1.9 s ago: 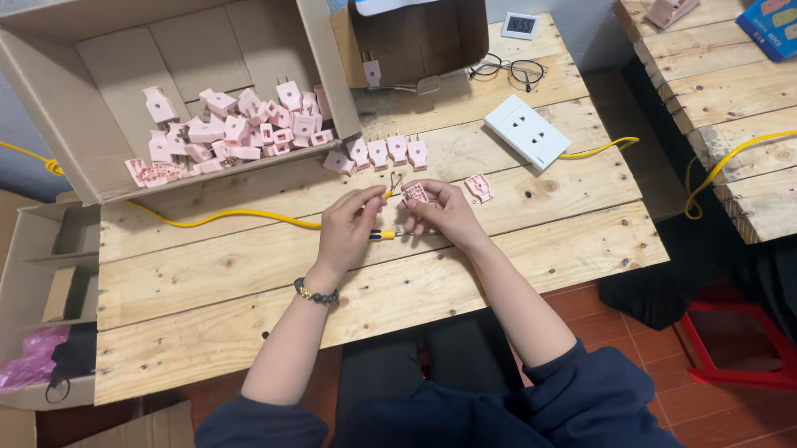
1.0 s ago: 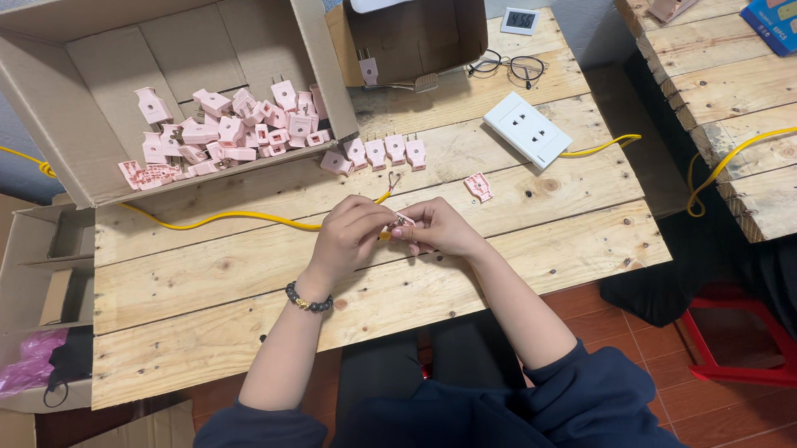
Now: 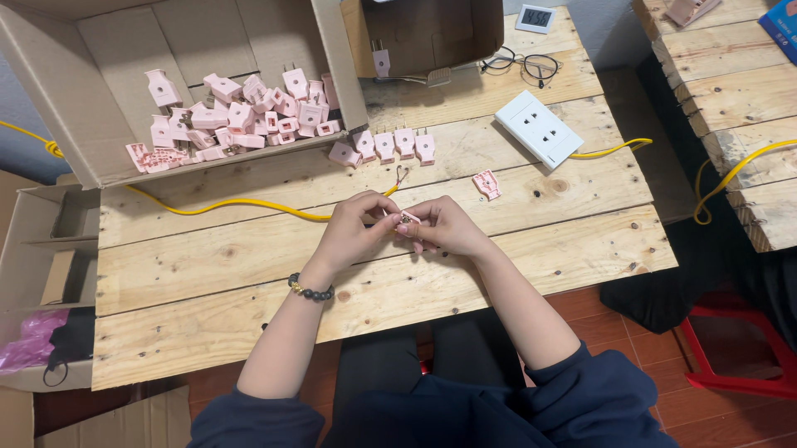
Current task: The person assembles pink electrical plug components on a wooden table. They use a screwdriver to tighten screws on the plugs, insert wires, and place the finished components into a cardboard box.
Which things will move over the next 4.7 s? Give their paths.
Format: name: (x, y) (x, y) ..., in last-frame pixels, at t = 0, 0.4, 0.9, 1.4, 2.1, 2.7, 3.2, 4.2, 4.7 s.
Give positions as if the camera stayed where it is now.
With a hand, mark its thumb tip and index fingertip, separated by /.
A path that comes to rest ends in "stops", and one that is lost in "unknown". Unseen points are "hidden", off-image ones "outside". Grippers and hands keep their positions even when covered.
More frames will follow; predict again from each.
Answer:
pink plug body with prongs: (407, 219) (408, 216) (407, 206) (405, 197) (426, 190) (443, 184) (448, 174) (453, 177) (434, 189)
pink plug cover half: (486, 185) (486, 185) (486, 185) hidden hidden (438, 193) (430, 187) (426, 200) (429, 193)
left hand: (397, 219)/(399, 213) (400, 218)/(397, 205) (467, 190)/(469, 179) (495, 192)/(492, 181) (495, 184)/(495, 177) (433, 195)/(434, 192) (420, 195)/(418, 194) (427, 220)/(430, 179) (431, 212)/(429, 172)
right hand: (401, 233)/(389, 220) (398, 228)/(388, 219) (412, 212)/(404, 213) (438, 203)/(430, 202) (448, 176)/(438, 172) (439, 167)/(429, 165) (439, 171)/(438, 159) (443, 166)/(437, 160) (447, 172)/(424, 165)

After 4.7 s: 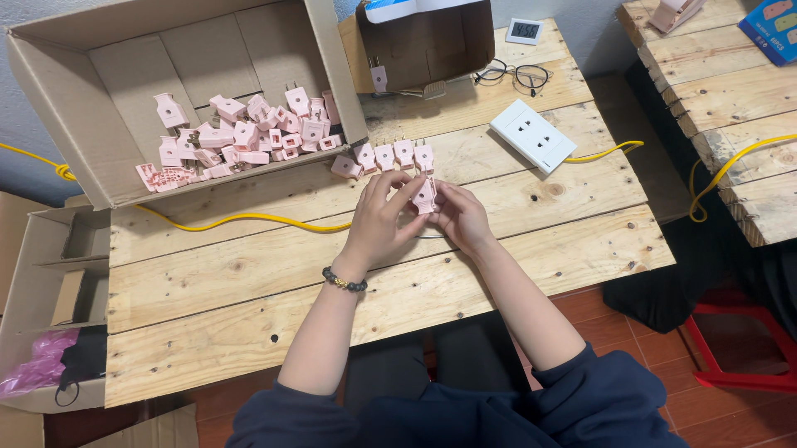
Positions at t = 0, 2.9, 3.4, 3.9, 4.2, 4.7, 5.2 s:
right hand: (441, 177)/(419, 172) (432, 190)/(427, 176) (430, 190)/(424, 178) (419, 201)/(418, 194) (423, 194)/(421, 192) (421, 188)/(415, 183) (428, 187)/(411, 181)

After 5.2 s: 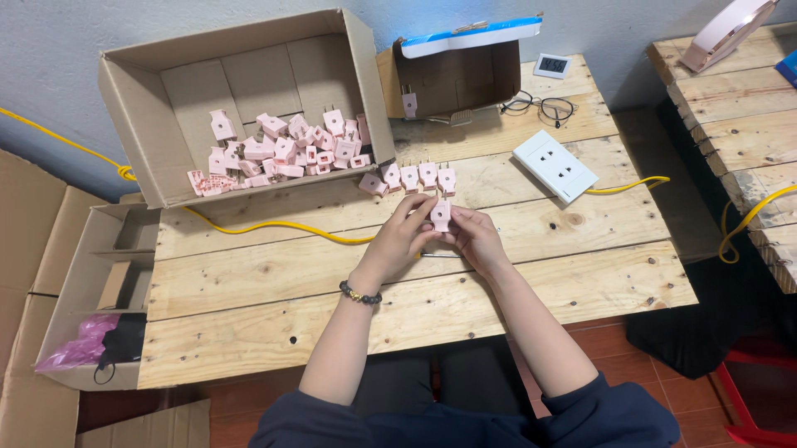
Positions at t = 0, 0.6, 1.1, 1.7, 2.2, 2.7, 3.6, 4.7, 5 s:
pink plug body with prongs: (441, 214) (445, 213) (432, 217) (434, 214) (434, 214) (434, 214) (463, 193) (468, 194) (469, 195)
yellow and blue screwdriver: (433, 255) (433, 255) (433, 255) (433, 255) (433, 255) (433, 255) (414, 251) (413, 216) (416, 216)
left hand: (438, 237)/(437, 202) (444, 238)/(440, 204) (503, 215)/(506, 219) (500, 231)/(505, 242) (464, 200)/(468, 196) (425, 216)/(430, 211) (401, 260)/(412, 248) (416, 221)/(413, 219) (416, 222)/(413, 222)
right hand: (449, 209)/(433, 202) (436, 216)/(429, 207) (422, 218)/(422, 210) (424, 218)/(421, 210) (438, 219)/(440, 203) (432, 222)/(429, 206) (456, 198)/(455, 192) (456, 201)/(465, 192) (457, 202)/(469, 195)

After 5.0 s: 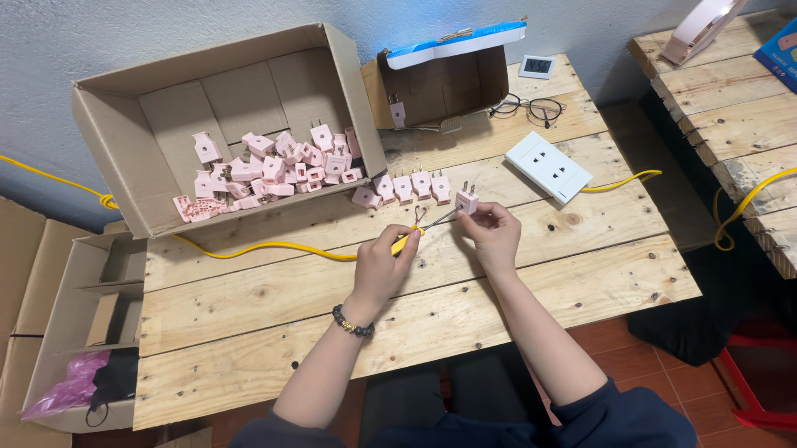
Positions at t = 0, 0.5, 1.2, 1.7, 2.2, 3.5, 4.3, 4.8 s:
pink plug body with prongs: (467, 203) (467, 211) (466, 213) (466, 214) (461, 216) stops
left hand: (416, 235)/(412, 235) (413, 238)/(411, 233) (407, 233)/(404, 222) (409, 235)/(410, 217) (406, 235)/(409, 213) (409, 239)/(412, 218) (402, 231)/(399, 215) (412, 231)/(410, 221)

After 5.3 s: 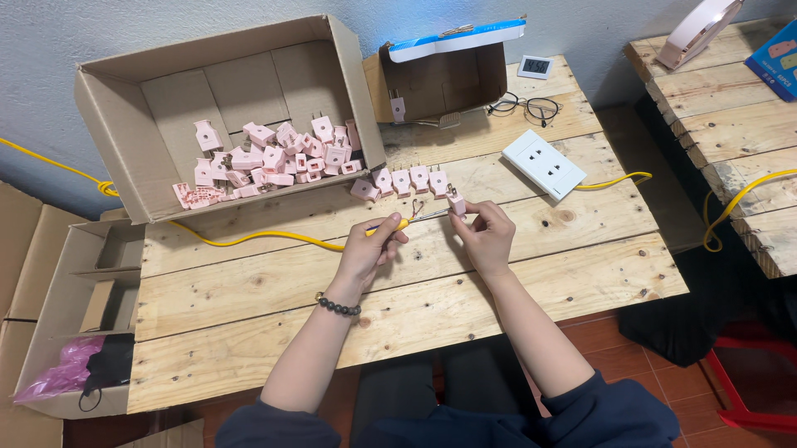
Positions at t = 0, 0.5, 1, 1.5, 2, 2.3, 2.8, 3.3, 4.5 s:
pink plug body with prongs: (457, 204) (457, 206) (452, 215) (472, 202) (444, 100) (431, 118) (408, 60) stops
yellow and blue screwdriver: (403, 224) (414, 223) (407, 225) (421, 222) (444, 276) (468, 301) (457, 289) (404, 209) (412, 207)
pink two-prong plug: (438, 182) (438, 182) (438, 182) (438, 182) (438, 182) (438, 182) (438, 182) (428, 158) (453, 146)
left hand: (401, 212)/(406, 218) (412, 233)/(422, 224) (407, 221)/(409, 227) (422, 232)/(421, 223) (442, 282)/(439, 276) (466, 310)/(460, 301) (457, 299)/(455, 286) (409, 213)/(407, 203) (408, 214)/(412, 208)
right hand: (451, 210)/(460, 199) (452, 211)/(463, 199) (450, 212)/(460, 200) (456, 206)/(468, 192) (430, 120)/(439, 106) (443, 134)/(446, 127) (452, 110)/(451, 112) (438, 184)/(444, 156) (462, 182)/(445, 168)

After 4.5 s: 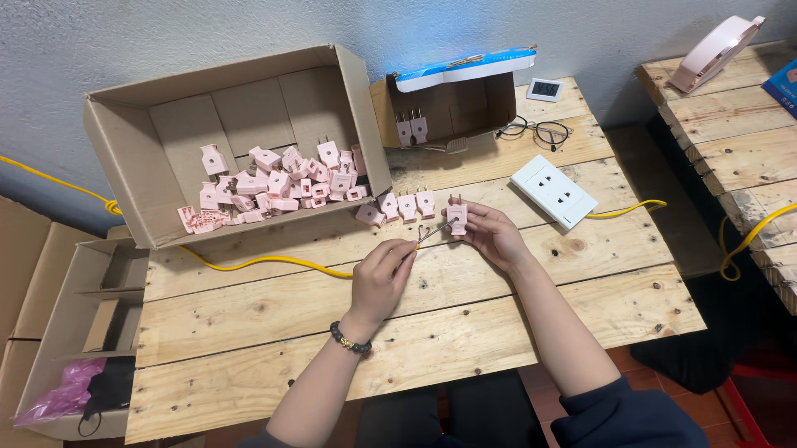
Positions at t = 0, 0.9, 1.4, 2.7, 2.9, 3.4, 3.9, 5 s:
left hand: (412, 252)/(416, 247) (400, 242)/(410, 244) (401, 244)/(408, 237) (410, 247)/(415, 232) (406, 237)/(411, 232) (412, 247)/(413, 228) (405, 235)/(412, 238) (417, 249)/(418, 235)
right hand: (468, 216)/(451, 200) (458, 218)/(458, 200) (457, 221)/(459, 199) (461, 214)/(465, 193) (461, 214)/(464, 193) (462, 214)/(465, 194) (458, 216)/(462, 196) (480, 202)/(465, 190)

